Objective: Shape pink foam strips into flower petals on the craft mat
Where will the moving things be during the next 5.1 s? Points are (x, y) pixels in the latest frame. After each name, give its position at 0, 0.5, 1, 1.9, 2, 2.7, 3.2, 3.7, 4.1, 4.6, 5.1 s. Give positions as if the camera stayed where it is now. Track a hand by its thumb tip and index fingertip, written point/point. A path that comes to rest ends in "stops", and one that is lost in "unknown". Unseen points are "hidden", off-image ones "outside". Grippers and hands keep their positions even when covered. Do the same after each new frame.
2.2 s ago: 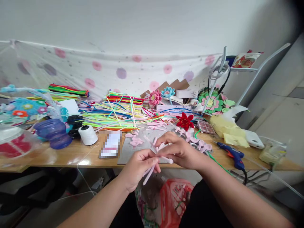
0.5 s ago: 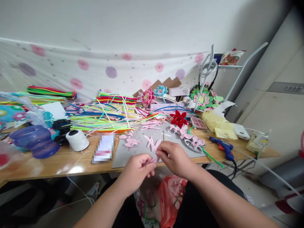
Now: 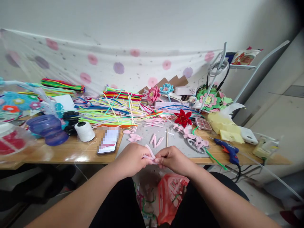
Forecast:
pink pipe-cleaner petal: (152, 156) (157, 138) (154, 141) (156, 156) (160, 153) (158, 145) (159, 149) (160, 155) (162, 160) (167, 165) (167, 165)
left hand: (152, 160)/(153, 165) (154, 142)/(153, 137) (155, 144)/(159, 146) (161, 153)/(157, 162) (160, 153)/(157, 159) (152, 142)/(154, 147) (154, 145)/(152, 153) (161, 153)/(160, 163) (167, 157)/(167, 165) (173, 157)/(172, 164) (172, 157)/(170, 162)
right hand: (154, 160)/(157, 169) (160, 144)/(160, 151) (156, 148)/(156, 156) (160, 153)/(156, 152) (161, 150)/(159, 152) (166, 145)/(165, 148) (164, 146)/(161, 148) (163, 151)/(163, 153) (165, 155)/(166, 158) (171, 154)/(171, 156) (168, 151)/(170, 154)

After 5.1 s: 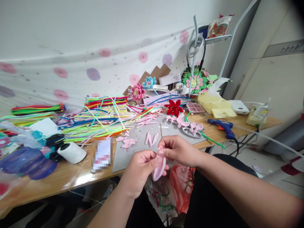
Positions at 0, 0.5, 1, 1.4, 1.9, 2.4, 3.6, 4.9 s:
pink pipe-cleaner petal: (159, 168) (158, 165) (159, 163) (160, 165) (160, 166) (156, 159) stops
left hand: (163, 157)/(163, 162) (162, 155)/(159, 159) (160, 151)/(159, 157) (163, 155)/(162, 161) (163, 155)/(162, 159) (155, 151)/(152, 159) (150, 148)/(149, 154) (155, 156)/(153, 155)
right hand: (156, 154)/(161, 154) (156, 151)/(159, 152) (158, 151)/(159, 150) (161, 153)/(161, 148) (158, 156)/(157, 144) (156, 152)/(155, 148) (157, 150)/(162, 150) (156, 149)/(158, 148)

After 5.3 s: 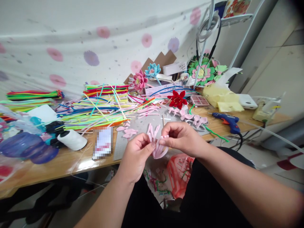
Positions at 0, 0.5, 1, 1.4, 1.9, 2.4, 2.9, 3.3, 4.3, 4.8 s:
pink pipe-cleaner petal: (159, 148) (161, 147) (157, 145) (159, 150) (165, 158) (162, 161) (157, 160) (153, 157) (150, 146) (148, 150)
left hand: (157, 143)/(154, 144) (158, 144)/(155, 145) (155, 140)/(150, 137) (160, 142)/(157, 146) (168, 151)/(166, 153) (168, 152)/(166, 156) (165, 154)/(163, 160) (163, 151)/(157, 156) (148, 141)/(146, 147) (144, 147)/(140, 158)
right hand: (159, 145)/(165, 141) (160, 135)/(162, 138) (155, 138)/(158, 138) (154, 139)/(158, 139) (152, 142)/(159, 140) (155, 144)/(159, 147) (164, 155)/(162, 154) (162, 151)/(163, 154) (157, 146)/(162, 148) (158, 153)/(161, 154)

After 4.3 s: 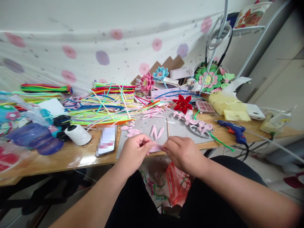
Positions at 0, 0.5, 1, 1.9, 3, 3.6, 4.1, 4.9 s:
pink pipe-cleaner petal: (155, 148) (153, 152) (153, 145) (150, 156) (151, 136) (154, 142) (167, 155) (157, 155)
left hand: (154, 143)/(151, 148) (151, 148)/(145, 158) (149, 138)/(144, 152) (156, 153)/(153, 162) (150, 138)/(152, 148) (151, 145)/(153, 153) (163, 158)/(164, 167) (160, 149)/(160, 159)
right hand: (163, 148)/(167, 151) (163, 156)/(166, 157) (162, 150)/(166, 151) (160, 154)/(157, 155) (154, 139)/(156, 144) (158, 143)/(157, 146) (167, 158)/(163, 153) (166, 149)/(160, 144)

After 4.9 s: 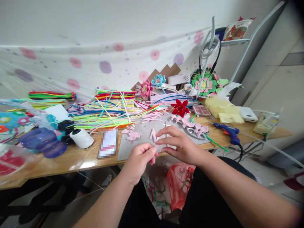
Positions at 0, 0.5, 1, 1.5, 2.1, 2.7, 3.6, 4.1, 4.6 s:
pink pipe-cleaner petal: (154, 154) (159, 152) (160, 151) (164, 123) (172, 128) (168, 134) (165, 138) (168, 142) (154, 141)
left hand: (157, 149)/(158, 158) (160, 151)/(160, 159) (162, 150)/(159, 158) (162, 120)/(160, 115) (167, 127)/(168, 135) (165, 133)/(166, 140) (166, 136)/(167, 143) (169, 143)/(169, 154) (151, 143)/(153, 150)
right hand: (162, 149)/(157, 144) (164, 153)/(159, 152) (165, 148)/(162, 151) (171, 124)/(172, 126) (168, 120)/(167, 125) (167, 122)/(170, 134) (164, 125)/(168, 137) (168, 129)/(173, 140) (148, 132)/(152, 139)

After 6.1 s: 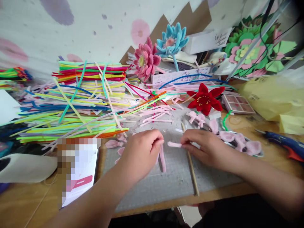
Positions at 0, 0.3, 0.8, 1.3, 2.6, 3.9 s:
folded pink pipe cleaner: (176, 145) (181, 140) (177, 148) (182, 153) hidden (185, 134)
pair of folded pink pipe cleaners: (161, 158) (162, 166) (166, 147) (174, 154) (187, 194) (165, 145)
left hand: (161, 140)/(162, 145) (162, 157)/(161, 152) (166, 147)/(166, 151) (177, 160)/(180, 156) (184, 207)/(192, 195) (177, 147)/(174, 147)
right hand: (183, 145)/(182, 149) (182, 142)/(184, 146) (178, 148)/(178, 151) (183, 159)/(180, 160) (123, 180)/(116, 163) (175, 138)/(181, 144)

